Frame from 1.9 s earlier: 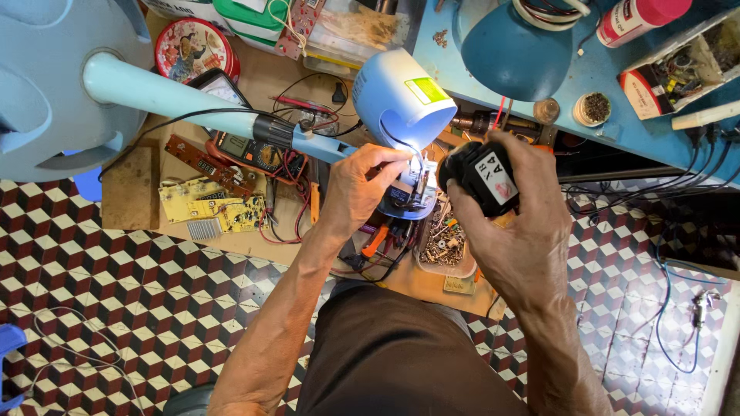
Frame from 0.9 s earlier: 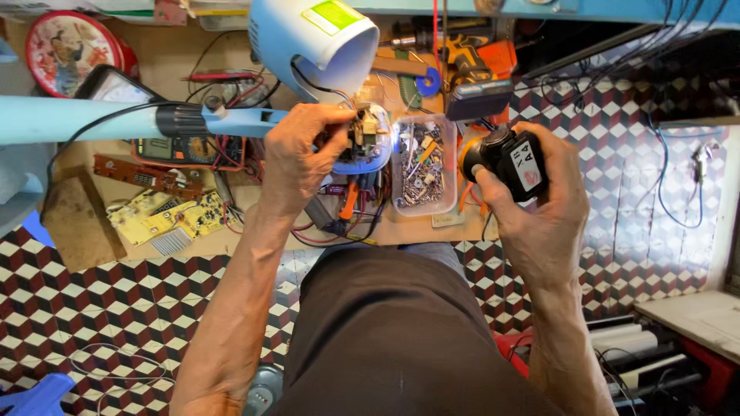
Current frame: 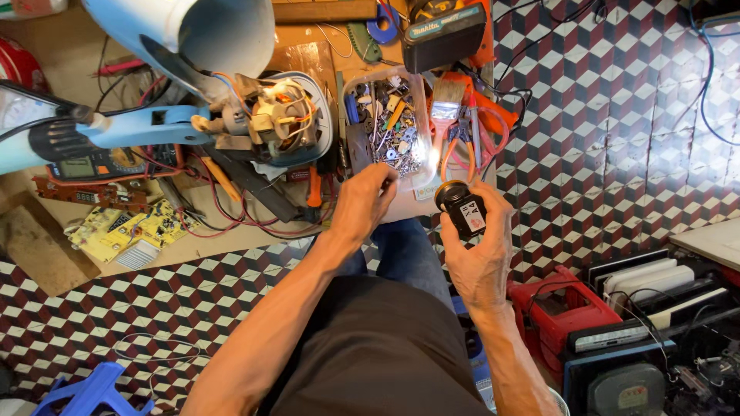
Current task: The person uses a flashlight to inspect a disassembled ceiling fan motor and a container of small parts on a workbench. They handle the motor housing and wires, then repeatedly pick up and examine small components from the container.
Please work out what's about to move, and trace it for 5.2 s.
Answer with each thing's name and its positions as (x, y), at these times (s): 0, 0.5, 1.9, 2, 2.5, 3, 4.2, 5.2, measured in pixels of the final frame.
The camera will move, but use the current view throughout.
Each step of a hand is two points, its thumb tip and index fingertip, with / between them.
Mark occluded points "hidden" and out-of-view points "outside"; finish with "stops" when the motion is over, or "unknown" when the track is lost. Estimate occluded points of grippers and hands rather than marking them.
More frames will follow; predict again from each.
black headlamp flashlight with white label: (462, 210) (471, 207) (471, 208) (470, 209) (480, 214) (479, 217) (469, 211) (455, 211)
left hand: (398, 182)/(394, 174) (390, 164)/(407, 153) (404, 168)/(403, 165) (406, 166)/(405, 162) (404, 161)/(405, 160) (394, 167)/(409, 170) (370, 161)/(392, 133) (370, 153)/(388, 130)
right hand: (444, 217)/(476, 188) (455, 218)/(487, 189) (452, 219)/(486, 190) (451, 220)/(485, 191) (460, 222)/(493, 193) (459, 230)/(489, 197) (450, 219)/(480, 188) (438, 221)/(467, 189)

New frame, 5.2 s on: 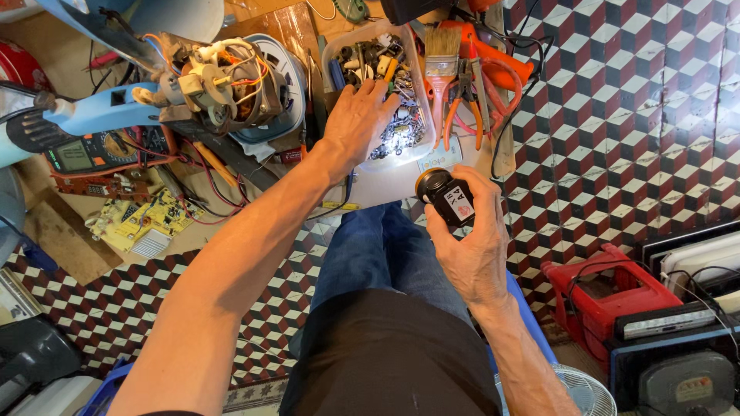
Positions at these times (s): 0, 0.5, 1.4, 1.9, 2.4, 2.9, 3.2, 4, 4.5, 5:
black headlamp flashlight with white label: (446, 198) (443, 197) (445, 197) (451, 194) (482, 171) (520, 146) (521, 142) (515, 136) (499, 135) (496, 123)
flat dark brown plate: hidden hidden (340, 61) (366, 98) stops
left hand: (371, 133)/(387, 107) (376, 102)/(389, 76) (382, 105)/(404, 64) (372, 153)/(370, 151) (380, 147)/(380, 143) (374, 144)/(375, 146) (377, 145)/(374, 150) (414, 163)/(412, 149) (409, 158)/(422, 148) (417, 153)/(416, 147)
right hand: (429, 209)/(458, 173) (426, 209)/(454, 171) (426, 209)/(456, 171) (430, 207)/(461, 167) (465, 185)/(489, 138) (504, 167)/(521, 114) (506, 165)/(521, 111) (507, 162)/(502, 111) (497, 161)/(483, 111) (489, 151)/(475, 102)

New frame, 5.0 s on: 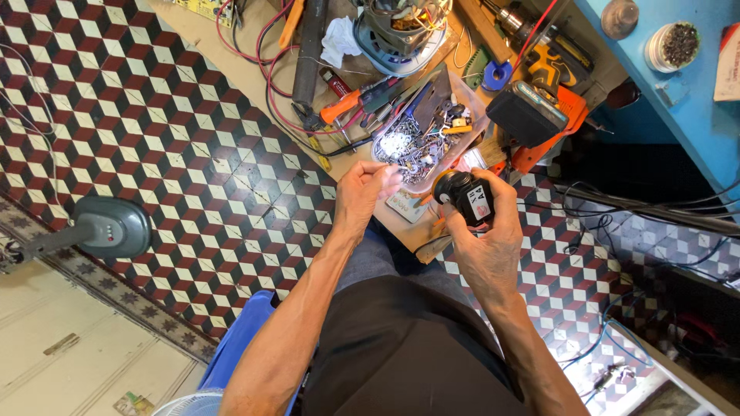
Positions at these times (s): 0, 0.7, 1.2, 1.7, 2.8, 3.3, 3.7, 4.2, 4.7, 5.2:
black headlamp flashlight with white label: (466, 196) (471, 180) (473, 177) (474, 178) (476, 175) (477, 172) (482, 172) (481, 174) (487, 180) (499, 188)
left hand: (388, 170)/(388, 169) (433, 190)/(429, 186) (422, 168)/(419, 165) (420, 170)/(415, 160) (427, 178)/(425, 174) (409, 165)/(404, 152) (409, 169)/(409, 146) (411, 172)/(413, 163) (403, 153)/(400, 147) (396, 142)/(395, 142)
right hand: (444, 205)/(473, 174) (456, 192)/(482, 157) (455, 186)/(480, 155) (456, 187)/(481, 154) (460, 189)/(484, 154) (464, 185)/(486, 150) (466, 184)/(493, 151) (464, 183)/(491, 152) (467, 186)/(500, 157) (477, 193)/(511, 163)

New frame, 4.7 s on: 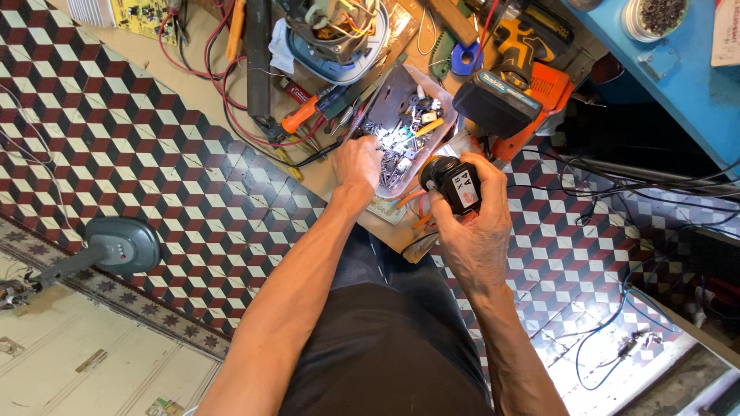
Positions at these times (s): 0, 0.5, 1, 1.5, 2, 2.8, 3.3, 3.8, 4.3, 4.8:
black headlamp flashlight with white label: (452, 184) (465, 191) (469, 196) (464, 200) (459, 203) (411, 205) (422, 198) (432, 201) (435, 206) (434, 207)
left hand: (380, 154)/(376, 148) (372, 143)/(371, 143) (370, 150)/(371, 148) (361, 144)/(371, 147) (367, 144)/(375, 148) (353, 166)/(353, 163) (372, 153)/(379, 153) (369, 145)/(370, 146) (373, 153)/(378, 142) (380, 157)/(379, 149)
right hand: (433, 192)/(462, 158) (443, 199)/(475, 164) (448, 204)/(479, 171) (447, 209)/(472, 180) (441, 211)/(464, 181) (404, 218)/(417, 179) (413, 213)/(429, 174) (418, 212)/(443, 179) (418, 218)/(446, 183) (419, 217)/(447, 185)

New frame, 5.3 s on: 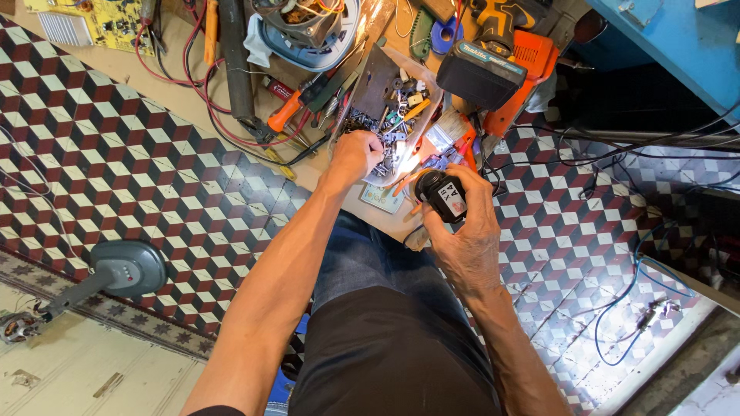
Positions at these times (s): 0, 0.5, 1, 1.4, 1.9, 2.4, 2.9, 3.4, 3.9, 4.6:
black headlamp flashlight with white label: (443, 195) (440, 193) (363, 185) (338, 180) (345, 178) (348, 171) (351, 168) (349, 168) (347, 172) (343, 182)
left hand: (381, 153)/(380, 150) (353, 165)/(367, 169) (378, 180)/(374, 181) (349, 176)/(342, 182) (359, 176)/(350, 174) (366, 171)/(348, 170) (368, 171)/(348, 167) (367, 171)/(344, 163) (365, 174)/(345, 167) (360, 182)/(342, 178)
right hand: (425, 207)/(449, 172) (425, 206)/(447, 166) (368, 214)/(375, 166) (398, 161)/(389, 134) (399, 147)/(391, 121) (396, 153)/(392, 142) (399, 167)/(387, 148) (397, 166)/(385, 137) (393, 139)/(390, 121) (391, 131)/(394, 124)

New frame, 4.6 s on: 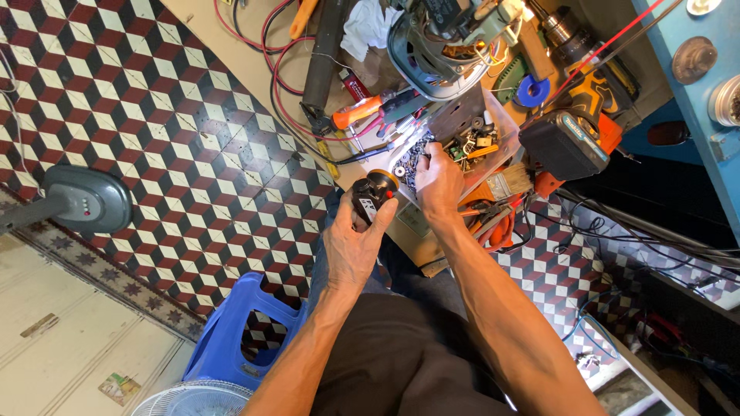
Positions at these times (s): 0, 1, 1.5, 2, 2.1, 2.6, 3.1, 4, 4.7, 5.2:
black headlamp flashlight with white label: (372, 196) (383, 219) outside outside outside outside outside outside outside outside
small metal screw: hidden (455, 183) outside outside outside outside outside outside outside outside
left hand: (392, 204)/(370, 190) (403, 233)/(380, 208) outside outside outside outside outside outside outside outside
right hand: (422, 155)/(427, 149) (470, 197)/(456, 173) outside outside outside outside outside outside outside outside

